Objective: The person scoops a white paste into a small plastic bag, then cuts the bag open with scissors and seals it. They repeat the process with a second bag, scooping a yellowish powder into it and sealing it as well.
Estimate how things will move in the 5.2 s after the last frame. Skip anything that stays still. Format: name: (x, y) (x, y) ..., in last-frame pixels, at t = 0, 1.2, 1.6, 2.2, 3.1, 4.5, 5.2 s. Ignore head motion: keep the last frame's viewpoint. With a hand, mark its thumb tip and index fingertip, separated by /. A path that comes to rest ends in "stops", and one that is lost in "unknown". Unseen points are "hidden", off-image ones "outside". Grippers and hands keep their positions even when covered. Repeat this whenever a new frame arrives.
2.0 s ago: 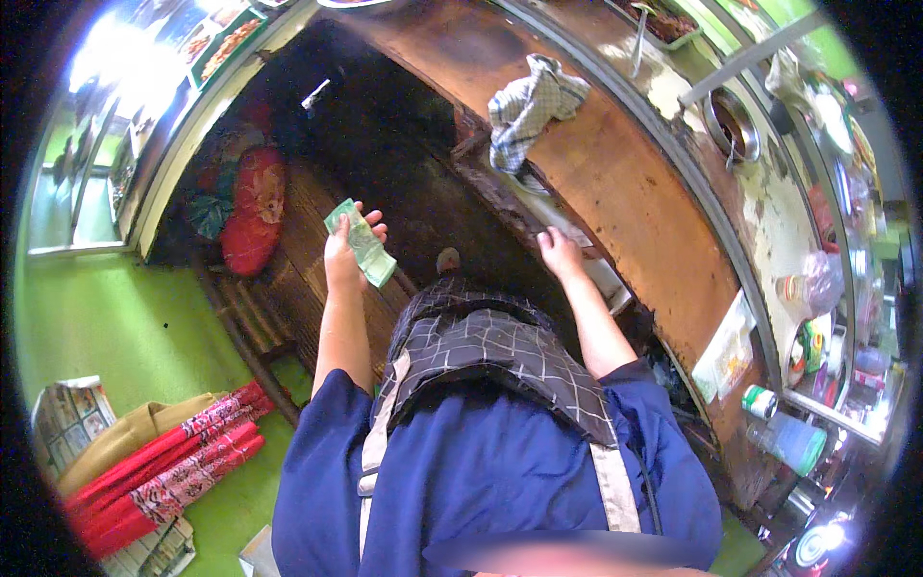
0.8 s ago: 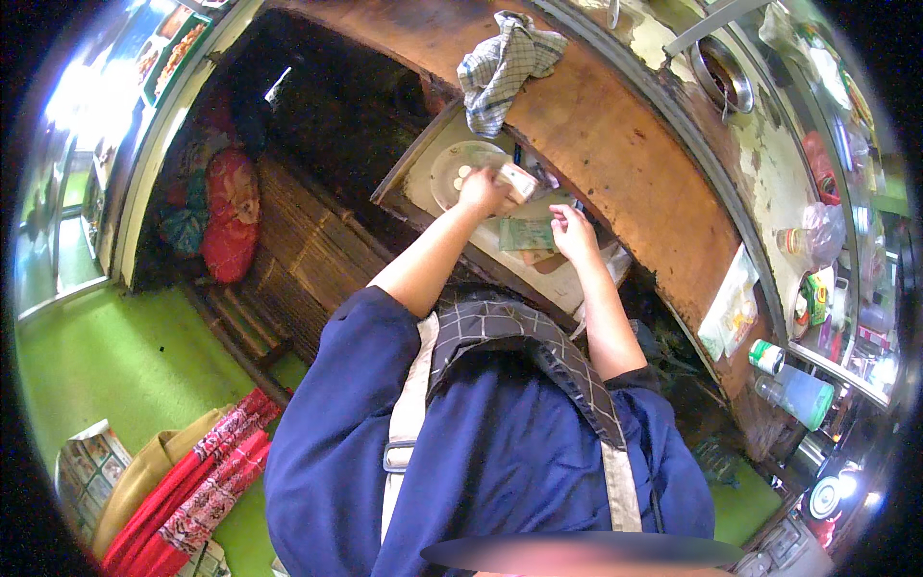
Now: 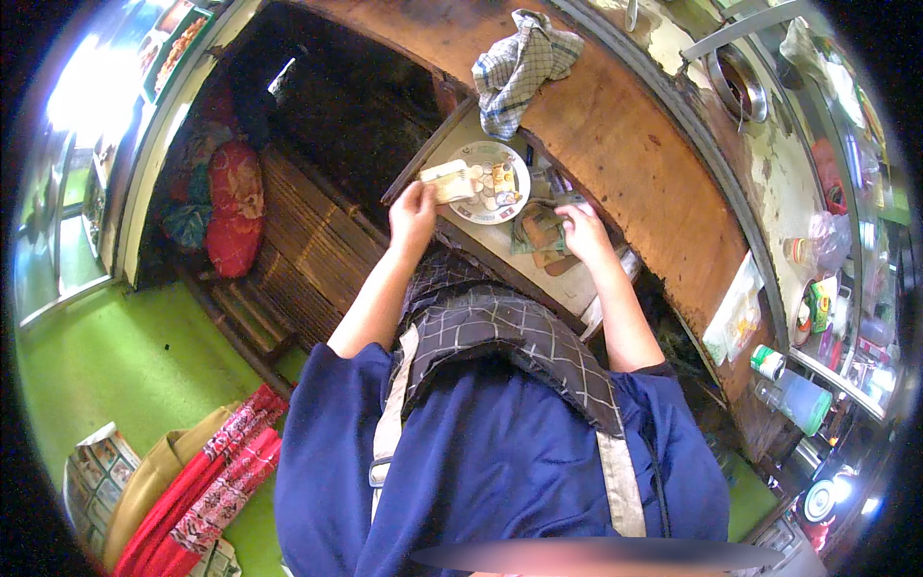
folded yellowish banknotes: (447, 182) (404, 188) (373, 98) hidden hidden hidden hidden
left hand: (433, 184)/(436, 192) (394, 198)/(394, 198) (364, 116)/(356, 115) (82, 106)/(80, 103) (135, 180)/(136, 179) (284, 25)/(290, 25) (642, 193)/(643, 192)
right hand: (569, 220)/(559, 211) (483, 170)/(480, 168) (434, 95)/(425, 96) unknown

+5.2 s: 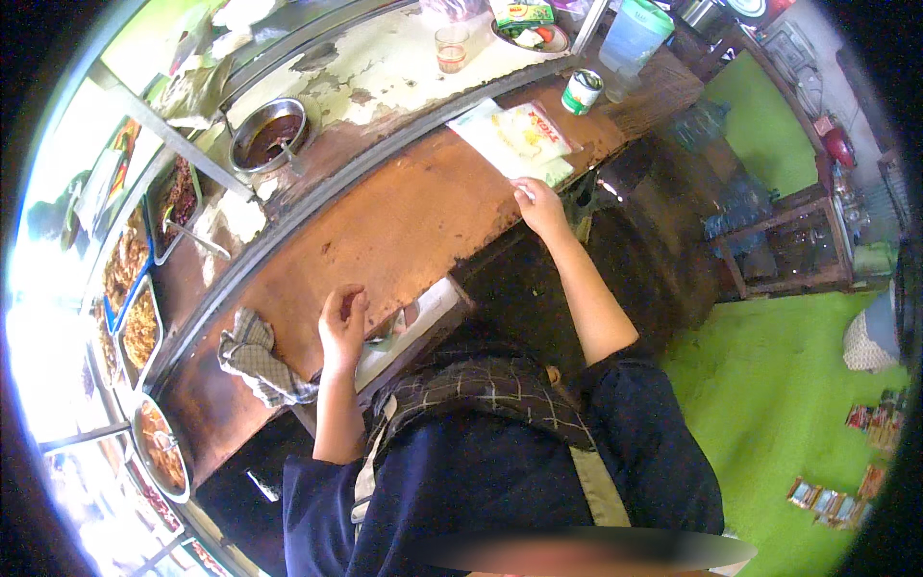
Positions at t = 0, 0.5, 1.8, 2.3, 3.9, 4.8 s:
small clear plastic bag: hidden (503, 153) (720, 144) (725, 139) (676, 97) (659, 109)
left hand: (360, 297)/(360, 292) (446, 182)/(442, 176) (714, 150)/(709, 138) (721, 136)/(723, 133) (675, 87)/(669, 92) (663, 99)/(661, 103)
right hand: (516, 193)/(516, 183) (534, 159)/(524, 142) (729, 147)/(733, 144) (744, 144)/(740, 145) (631, 38)/(618, 37) outside

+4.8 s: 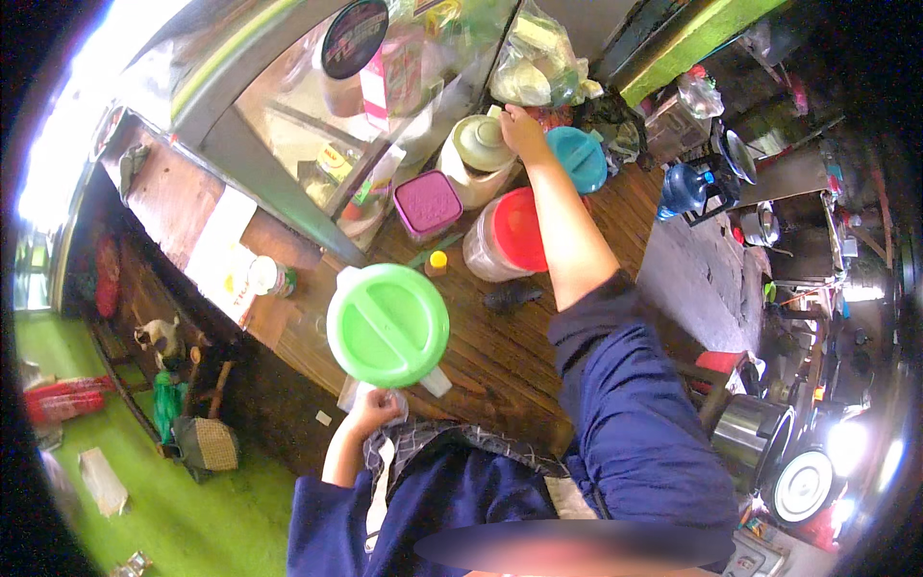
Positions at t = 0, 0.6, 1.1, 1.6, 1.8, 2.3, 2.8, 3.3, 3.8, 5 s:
small clear plastic bag: (363, 398) (328, 396) (340, 445) (342, 438) (348, 427) (374, 426) (421, 406) (430, 383) (465, 363) (482, 411)
round red lid: (519, 229) (528, 228) (580, 282) (568, 308) stops
clear plastic jar of sugar: (490, 248) (490, 248) (490, 248) (511, 240) (533, 249) (506, 375) stops
metal spoon: hidden hidden hidden hidden hidden hidden (464, 341) (516, 346) (535, 375) (496, 408)
left hand: (398, 406)/(391, 405) (333, 400)/(326, 407) (345, 443)/(341, 450) (352, 441)/(349, 445) (358, 434)/(352, 436) (379, 451)/(379, 441) (437, 415)/(430, 404) (487, 379)/(471, 381) (514, 398)/(501, 395) (483, 383)/(492, 384)
right hand: (498, 112)/(502, 105) (551, 223)/(561, 216) (601, 292)/(596, 289) (529, 247)/(527, 231) (561, 279)/(550, 266) (521, 389)/(521, 375) (466, 359)/(461, 345) (527, 359)/(523, 352) (540, 381)/(535, 375) (507, 434)/(491, 423)

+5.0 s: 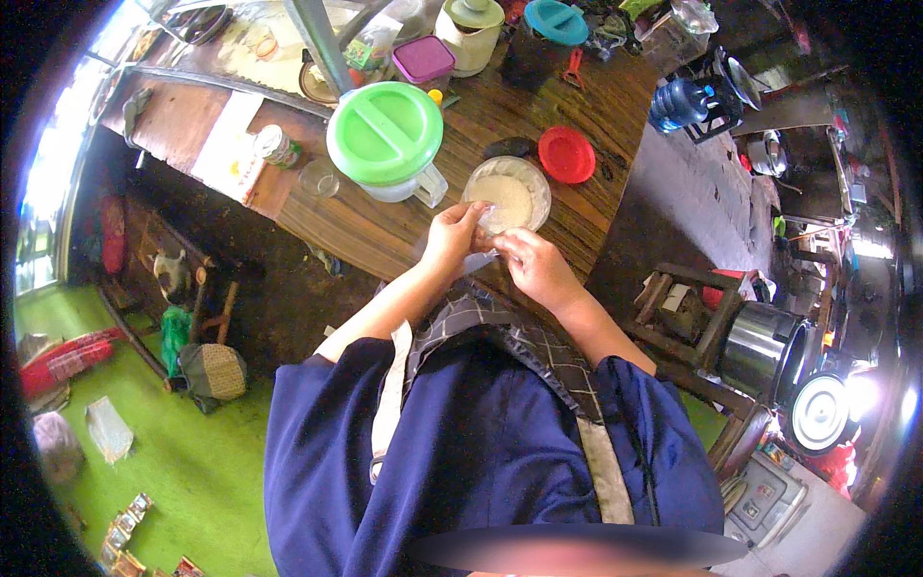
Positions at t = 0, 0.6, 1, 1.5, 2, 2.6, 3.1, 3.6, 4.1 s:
small clear plastic bag: (483, 238) (486, 248) (491, 247) (484, 236) (476, 235) (479, 259) (472, 258) (454, 249) (437, 241)
clear plastic jar of sugar: (506, 196) (506, 196) (506, 196) (506, 196) (506, 196) (503, 206) (484, 213) stops
metal spoon: (498, 239) (513, 186) (511, 201) (533, 191) (494, 235) (490, 192) stops
cream lidded teapot: (469, 32) (469, 32) (469, 32) (469, 32) (469, 32) (469, 32) (470, 37) (472, 53) (470, 70)
left hand: (481, 204)/(492, 210) (485, 219)/(478, 236) (489, 223)/(480, 236) (467, 208)/(481, 218) (452, 209)/(472, 213) (486, 239)/(478, 253) (465, 227)/(469, 245) (467, 243)/(466, 237) (453, 248)/(447, 260)
right hand: (510, 254)/(492, 240) (518, 194)/(515, 186) (512, 200)/(506, 200) (583, 177)/(567, 177) (519, 249)/(506, 239) (518, 161)/(518, 175) (495, 18)/(503, 18) (475, 11)/(476, 21) (468, 28)/(474, 32)

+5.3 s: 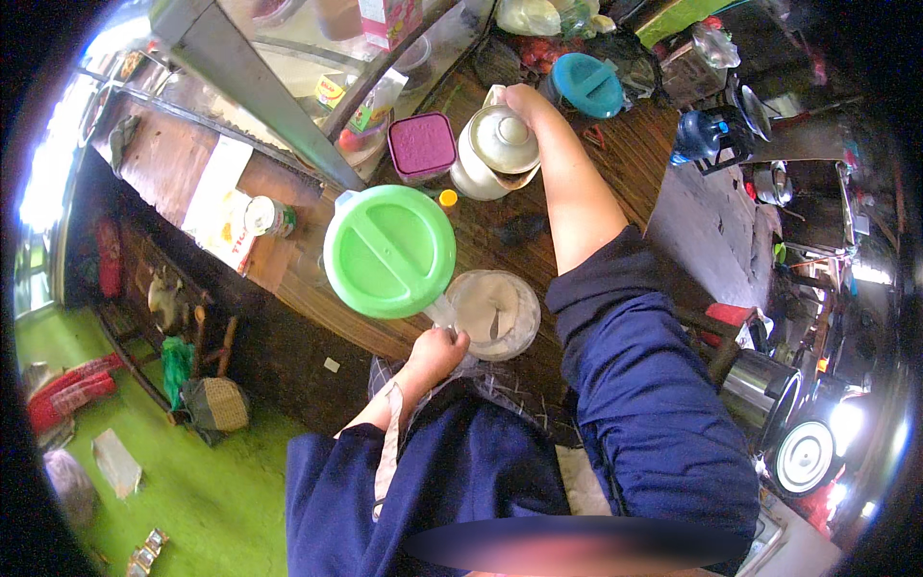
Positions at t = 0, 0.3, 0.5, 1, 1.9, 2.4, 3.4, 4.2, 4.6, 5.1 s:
small clear plastic bag: (446, 323) (435, 322) (413, 335) (371, 380) (372, 382) (435, 377) (472, 321) (510, 318) (507, 311) (511, 308)
clear plastic jar of sugar: (490, 314) (485, 327) (466, 343) (396, 344) (360, 342) stops
cream lidded teapot: (498, 150) (495, 177) (494, 187) (495, 191) (496, 198) (503, 262) (543, 304) (590, 335) (622, 343) (618, 350)
left hand: (465, 336)/(451, 342) (445, 339)/(438, 348) (431, 350)/(417, 358) (364, 358)/(360, 369) (373, 394)/(370, 378) (424, 362)/(432, 360) (452, 310)/(468, 301) (478, 298)/(508, 293) (480, 292)/(505, 287) (480, 290)/(511, 286)
right hand: (497, 98)/(492, 106) (503, 119)/(499, 126) (505, 135)/(501, 142) (546, 183)/(544, 180) (521, 135)/(498, 152) (542, 202)/(519, 215) (607, 267)/(577, 260) (672, 305)/(641, 290) stops

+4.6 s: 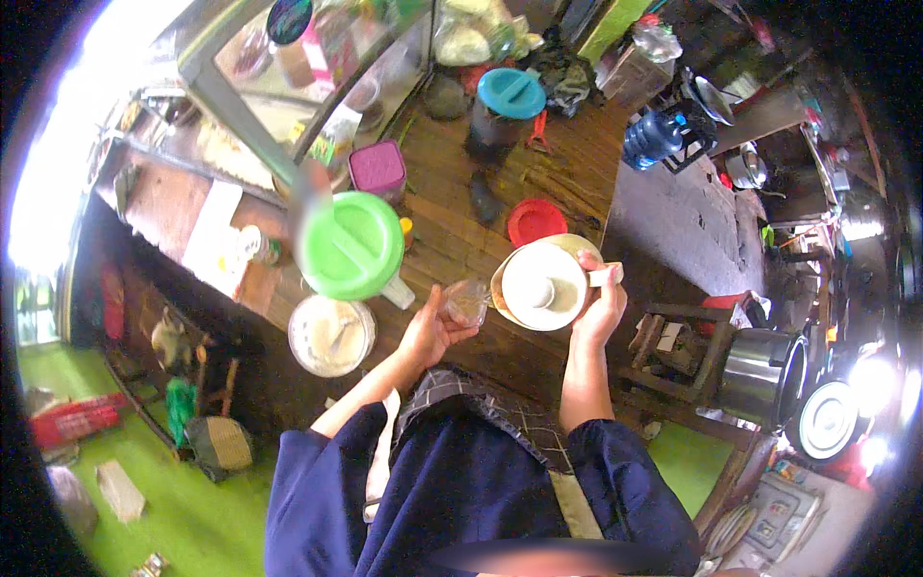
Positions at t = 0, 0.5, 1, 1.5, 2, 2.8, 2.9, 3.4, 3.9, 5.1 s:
small clear plastic bag: (464, 303) (466, 298) (468, 303) (465, 309) (445, 335) (454, 333) (455, 334) (471, 337) (519, 297) (500, 362)
cream lidded teapot: (544, 284) (536, 287) (537, 283) (550, 291) (501, 275) (445, 177) (445, 177) (450, 203) stops
left hand: (434, 285)/(462, 284) (433, 282)/(466, 281) (435, 285)/(468, 285) (436, 288)/(466, 287) (423, 317)/(449, 318) (439, 323)/(462, 328) (438, 324)/(464, 328) (423, 333)/(482, 322) (390, 280)/(511, 248) (439, 372)/(497, 340)
right hand: (618, 267)/(589, 262) (617, 261)/(587, 253) (619, 261)/(587, 252) (605, 261)/(577, 257) (563, 243)/(533, 241) (505, 153)/(479, 152) (500, 151)/(474, 149) (495, 296)/(476, 291) (537, 322)/(526, 293) (520, 372)/(502, 347)

